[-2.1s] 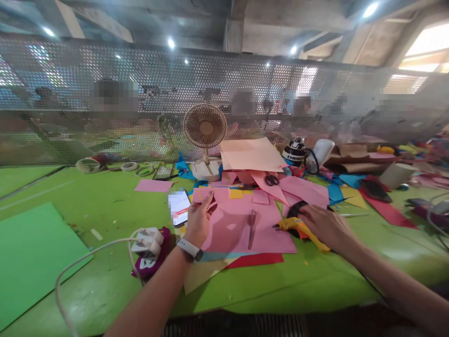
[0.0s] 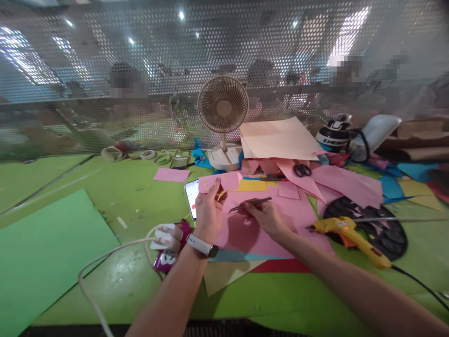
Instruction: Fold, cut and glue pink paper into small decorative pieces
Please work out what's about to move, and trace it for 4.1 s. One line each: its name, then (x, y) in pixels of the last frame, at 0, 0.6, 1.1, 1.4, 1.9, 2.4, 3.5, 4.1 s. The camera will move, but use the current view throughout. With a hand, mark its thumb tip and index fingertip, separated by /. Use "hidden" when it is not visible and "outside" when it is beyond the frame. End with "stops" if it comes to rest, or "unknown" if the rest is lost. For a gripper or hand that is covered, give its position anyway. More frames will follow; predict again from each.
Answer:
metal tweezers: (251, 203) (265, 200) stops
small pink card with yellow decorations: (218, 183) (232, 189) (234, 186) stops
left hand: (220, 183)/(216, 182) (229, 189)/(229, 189) (227, 188)/(227, 188) (230, 190)/(229, 188) (228, 190)/(228, 188) (227, 189)/(227, 187) (230, 191)/(230, 188) (226, 189)/(227, 187)
right hand: (245, 204)/(242, 206) (257, 200)/(250, 203) (258, 199)/(251, 201) (258, 197)/(250, 202) (259, 198)/(252, 200) (259, 198)/(252, 201) (257, 201)/(251, 202) (260, 198)/(253, 199)

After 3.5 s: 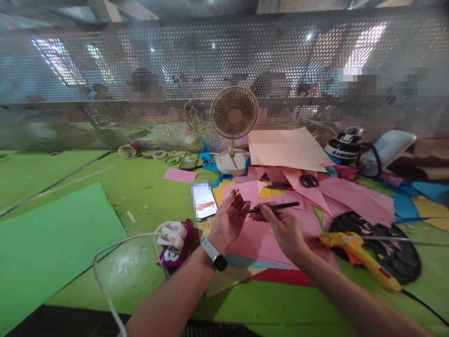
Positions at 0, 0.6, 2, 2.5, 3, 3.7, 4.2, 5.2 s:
metal tweezers: (271, 208) (270, 206) (268, 208) (268, 207) (269, 206) (268, 207) (268, 208) (299, 190)
left hand: (236, 194)/(236, 192) (232, 192)/(233, 191) (234, 193)/(233, 191) (235, 194)/(234, 191) (233, 193)/(234, 191) (232, 193)/(232, 190) (234, 193)/(234, 191) (249, 200)/(246, 197)
right hand: (261, 207)/(256, 207) (265, 204)/(258, 205) (264, 204)/(256, 208) (264, 203)/(257, 208) (266, 203)/(258, 207) (265, 204)/(258, 207) (264, 205)/(257, 208) (291, 186)/(284, 187)

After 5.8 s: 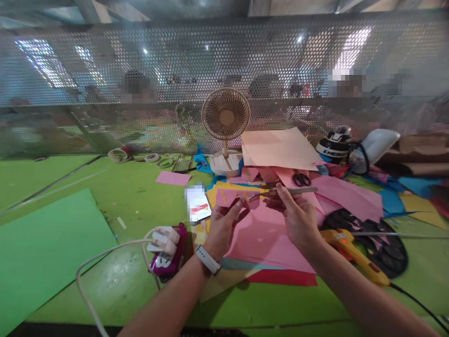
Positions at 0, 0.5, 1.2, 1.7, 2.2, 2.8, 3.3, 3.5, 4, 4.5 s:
metal tweezers: (285, 192) (284, 193) (283, 195) (285, 193) (286, 193) (275, 198) (275, 211) (274, 211) (278, 204) (257, 218)
small pink card with yellow decorations: (236, 198) (236, 199) (235, 200) (236, 199) (236, 199) (240, 203) (239, 204) (238, 205) (244, 201) (219, 193)
left hand: (242, 204)/(240, 198) (247, 206)/(244, 195) (246, 204)/(244, 196) (246, 206)/(243, 199) (246, 206)/(243, 200) (250, 209)/(246, 202) (251, 208)/(246, 202) (250, 207)/(244, 197) (240, 203)/(241, 205) (221, 193)/(219, 192)
right hand: (280, 188)/(273, 189) (279, 188)/(272, 190) (278, 191)/(271, 193) (279, 190)/(274, 190) (280, 191)/(275, 189) (267, 198)/(262, 183) (261, 206)/(252, 196) (260, 208)/(251, 198) (266, 200)/(259, 191) (268, 228)/(251, 225)

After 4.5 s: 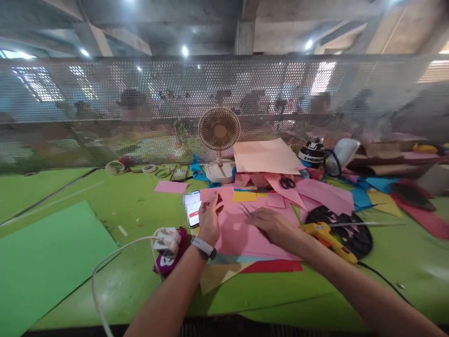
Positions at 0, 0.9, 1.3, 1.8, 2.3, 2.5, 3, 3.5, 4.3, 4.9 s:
yellow hot glue gun: (327, 237) (322, 234) (322, 229) (318, 211) (280, 207) (279, 208) (278, 212) stops
metal tweezers: (250, 215) (259, 235) stops
small pink card with yellow decorations: (216, 196) (222, 197) (225, 197) (226, 198) (229, 199) (232, 199) stops
left hand: (218, 195)/(216, 195) (224, 197)/(221, 199) (226, 197)/(224, 200) (228, 199)/(225, 202) (231, 200)/(229, 201) (233, 201)/(231, 201) (234, 201)/(233, 202) stops
right hand: (259, 224)/(244, 222) (327, 243)/(331, 242) (329, 237)/(332, 233) (313, 216)/(304, 210) (272, 216)/(268, 217) (269, 219)/(270, 222) (266, 222)/(268, 224) stops

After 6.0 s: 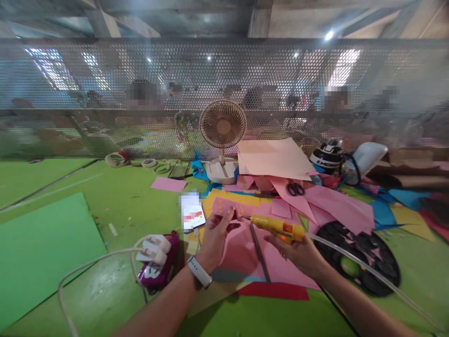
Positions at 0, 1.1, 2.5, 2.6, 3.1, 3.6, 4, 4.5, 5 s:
yellow hot glue gun: (282, 229) (338, 243) (337, 247) stops
metal tweezers: (260, 252) (260, 252) (267, 223) (269, 224) (273, 241) (258, 203) (253, 201) (255, 201) (260, 198)
small pink card with yellow decorations: (232, 209) (224, 203) (215, 201) (215, 202) (217, 202) (214, 202) (214, 202) (214, 201) (218, 204)
left hand: (235, 211)/(235, 212) (227, 206)/(225, 204) (217, 202)/(215, 203) (217, 202)/(215, 204) (218, 203)/(216, 204) (215, 204)/(213, 203) (215, 202)/(212, 202) (215, 203)/(213, 202) (221, 206)/(220, 209)
right hand: (267, 238)/(267, 239) (328, 236)/(327, 242) (266, 230)/(269, 223) (267, 227)/(270, 225) (267, 250)/(268, 252) (253, 204)/(251, 207) (244, 203)/(243, 205) (248, 200)/(247, 205) (260, 193)/(258, 197)

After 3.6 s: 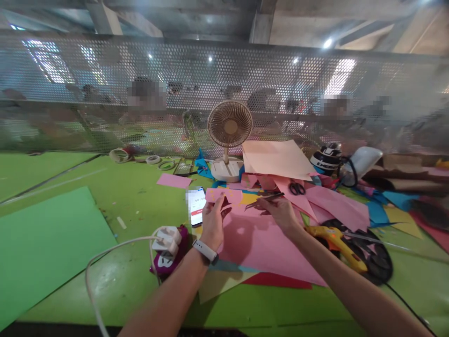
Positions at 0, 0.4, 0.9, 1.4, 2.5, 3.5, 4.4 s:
small pink card with yellow decorations: (224, 197) (223, 197) (223, 196) (228, 198) (231, 199) (242, 199) hidden
left hand: (225, 198)/(222, 197) (224, 196)/(221, 197) (225, 197)/(221, 197) (231, 200)/(229, 203) (241, 203)/(238, 197) (249, 208)/(243, 201) (252, 208)/(256, 205)
right hand: (260, 199)/(257, 203) (250, 199)/(249, 201) (254, 196)/(252, 201) (267, 188)/(265, 193) (267, 189)/(264, 194) (261, 201)/(262, 207) unknown

